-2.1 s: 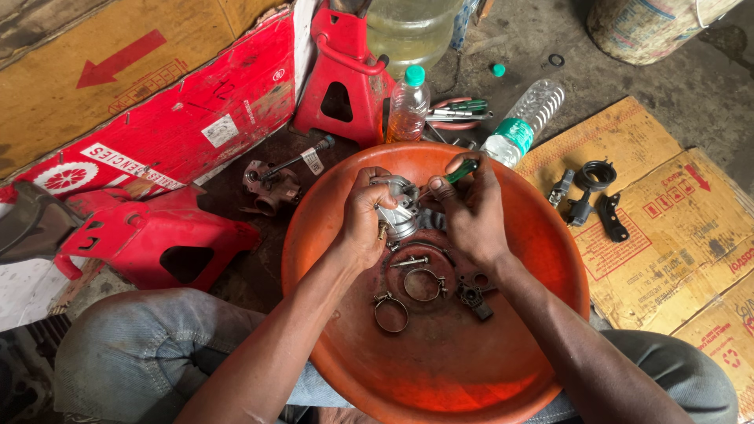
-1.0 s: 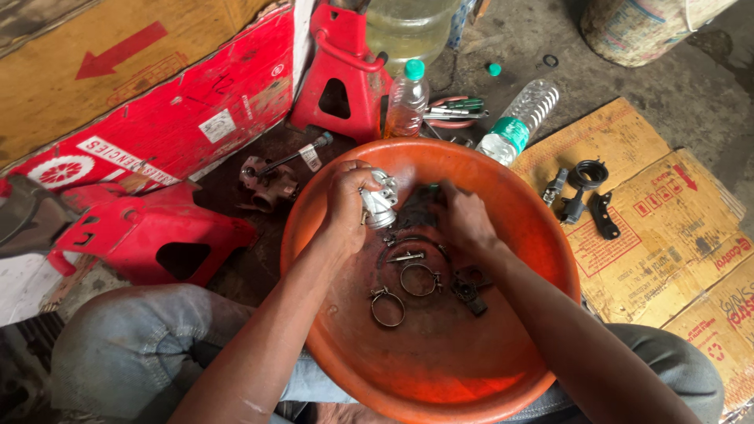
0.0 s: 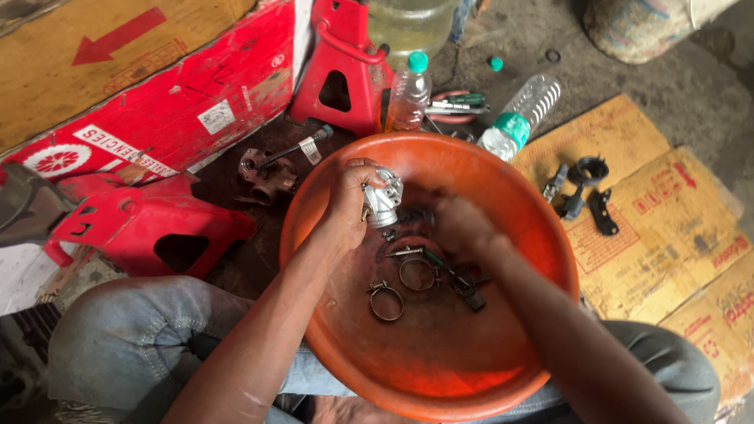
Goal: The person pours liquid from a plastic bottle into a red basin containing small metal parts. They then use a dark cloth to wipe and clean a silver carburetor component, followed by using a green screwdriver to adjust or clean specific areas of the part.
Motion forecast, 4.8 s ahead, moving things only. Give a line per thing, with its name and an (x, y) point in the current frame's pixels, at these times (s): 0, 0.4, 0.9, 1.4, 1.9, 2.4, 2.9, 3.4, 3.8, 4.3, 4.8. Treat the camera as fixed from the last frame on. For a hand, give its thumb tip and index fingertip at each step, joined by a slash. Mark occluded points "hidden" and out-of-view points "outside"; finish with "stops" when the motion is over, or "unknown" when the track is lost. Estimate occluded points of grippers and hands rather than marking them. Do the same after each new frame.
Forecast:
silver carburetor part: (383, 198) (379, 200) (397, 207) (405, 212) (414, 222) (420, 221) (431, 227) (434, 229) (430, 226) (426, 222) (400, 211)
dark cloth: (418, 219) (446, 213) (449, 203) (429, 187) (399, 214) (401, 218) (388, 223) (391, 223) (385, 230) (420, 193) (398, 219)
left hand: (379, 182)/(377, 173) (375, 181)/(376, 176) (386, 185)/(401, 176) (398, 181)/(418, 188) (408, 182)/(413, 191) (417, 184)/(423, 193) (428, 194)/(438, 200) (429, 196)/(441, 202) (423, 192)/(433, 199) (422, 194)/(435, 199) (403, 178)/(412, 182)
right hand: (425, 230)/(419, 205) (457, 185)/(437, 196) (459, 180)/(443, 160) (445, 146)/(437, 171) (413, 170)/(401, 175) (434, 129)/(444, 176) (433, 125)/(454, 169) (435, 124)/(457, 169) (441, 130)/(455, 174) (449, 131)/(447, 159) (423, 204)/(420, 190)

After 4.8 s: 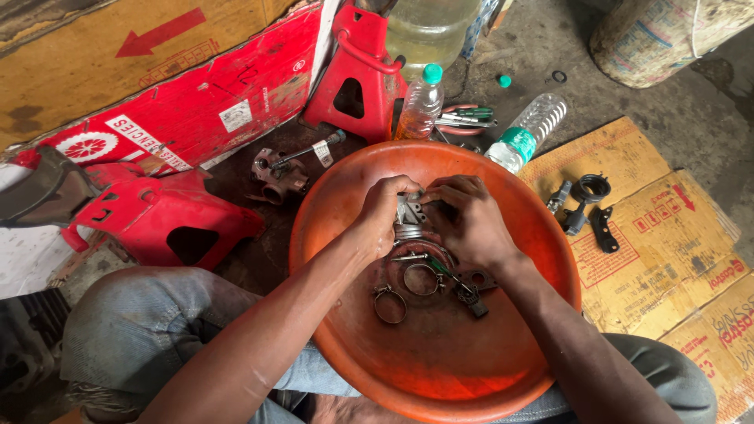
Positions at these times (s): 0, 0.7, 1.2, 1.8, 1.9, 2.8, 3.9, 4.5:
dark cloth: (442, 212) (442, 214) (435, 234) (424, 224) (425, 224) (440, 221) (431, 243) (444, 226)
right hand: (433, 212)/(430, 198) (434, 220)/(429, 205) (437, 220)/(436, 207) (425, 232)/(419, 213) (426, 231)/(417, 212) (434, 226)/(425, 212) (434, 218)/(432, 207) (452, 216)/(443, 204)

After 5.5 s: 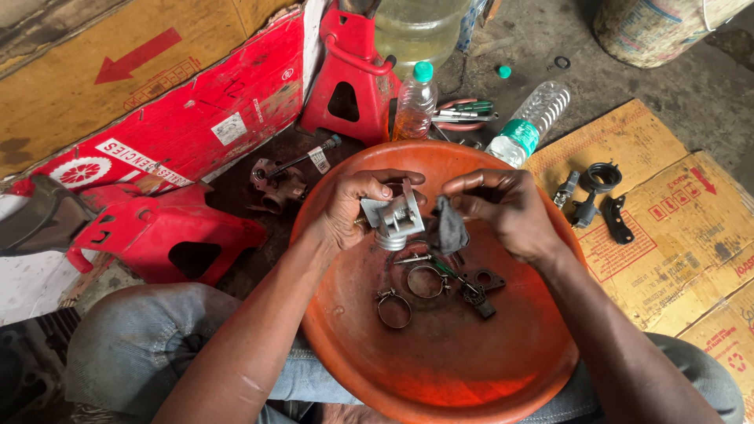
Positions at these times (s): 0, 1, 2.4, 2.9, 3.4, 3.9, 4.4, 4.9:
silver carburetor part: (395, 218) (406, 236) (407, 209) (416, 188) stops
green-handled screwdriver: (448, 271) (448, 271) (483, 162) (479, 163) (476, 165) (481, 173) stops
dark cloth: (449, 227) (436, 245) (466, 235) stops
left hand: (380, 193)/(419, 182) (405, 210)/(421, 206) (419, 211)/(422, 175) (435, 204)/(431, 174) (433, 203)/(429, 176) (435, 202)/(428, 179) (431, 197)/(426, 177) (434, 205)/(426, 182)
right hand: (453, 208)/(446, 194) (430, 215)/(420, 207) (471, 180)/(472, 163) (457, 176)/(465, 165) (456, 177)/(462, 168) (450, 179)/(460, 175) (458, 183)/(468, 176) (457, 184)/(469, 182)

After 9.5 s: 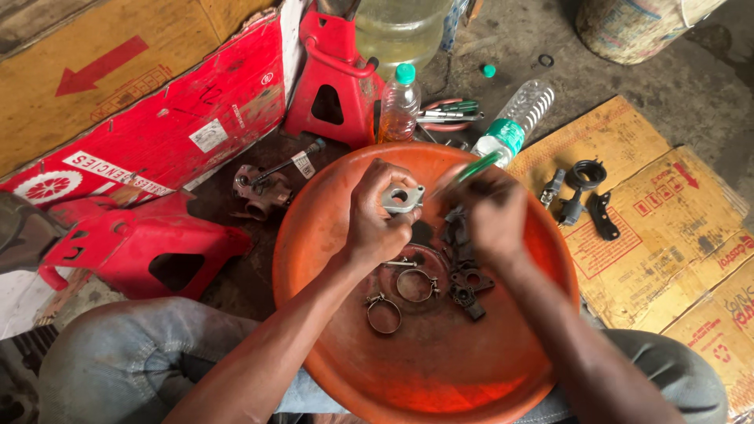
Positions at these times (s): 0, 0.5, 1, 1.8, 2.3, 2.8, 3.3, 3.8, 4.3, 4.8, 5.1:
silver carburetor part: (402, 199) (399, 200) (401, 201) (398, 198) (393, 198) (383, 195) (394, 201) (401, 201) (405, 209) (395, 200) (403, 216)
green-handled screwdriver: (470, 172) (488, 165) (509, 162) (501, 166) (406, 268) (398, 267) stops
dark cloth: (457, 234) (457, 234) (457, 234) (457, 234) (457, 234) (416, 233) (416, 212) (429, 220) (426, 219) (420, 212) (430, 219)
left hand: (413, 209)/(411, 190) (409, 209)/(406, 189) (405, 209)/(407, 190) (402, 207)/(402, 192) (398, 207)/(399, 189) (393, 209)/(391, 184) (405, 208)/(405, 186) (402, 213)/(414, 185) (401, 220)/(419, 192) (397, 209)/(406, 182) (409, 232)/(420, 193)
right hand: (450, 179)/(451, 175) (451, 178)/(448, 176) (456, 181)/(451, 177) (444, 179)/(446, 176) (431, 257)/(431, 239) (426, 242)/(413, 225) (416, 208)/(417, 202) (430, 193)/(429, 193) (424, 199)/(428, 204) (418, 204)/(418, 198) (429, 196)/(427, 187)

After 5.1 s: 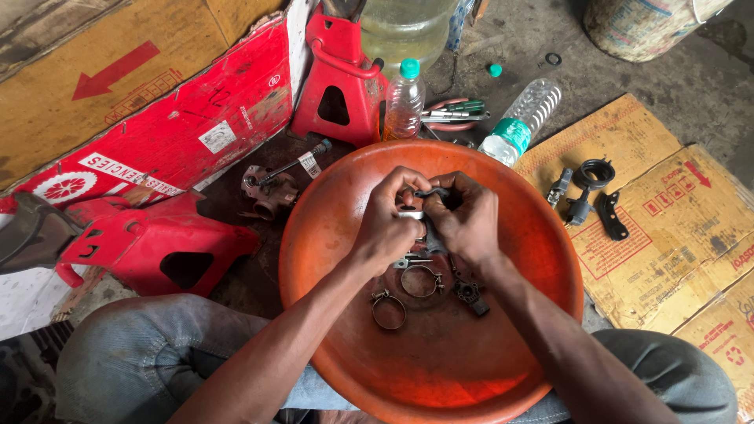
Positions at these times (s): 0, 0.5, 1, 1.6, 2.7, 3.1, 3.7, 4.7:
silver carburetor part: (408, 218) (403, 233) (409, 229) (403, 218) (404, 221) (413, 223) (416, 223) (400, 218)
dark cloth: (434, 221) (426, 224) (437, 224) (471, 241) stops
long metal bolt: (417, 260) (417, 260) (417, 260) (412, 261) (467, 176) (448, 181) (445, 191) hidden
left hand: (414, 234)/(425, 195) (414, 225)/(411, 187) (413, 226)/(409, 182) (395, 192)/(400, 170) (416, 220)/(417, 185) (427, 226)/(426, 191) (433, 228)/(420, 183) (406, 225)/(402, 169)
right hand: (433, 198)/(431, 190) (426, 212)/(422, 203) (435, 201)/(431, 188) (433, 272)/(429, 254) (462, 195)/(457, 185) (435, 195)/(435, 185) (428, 200)/(431, 195) (425, 265)/(414, 227)

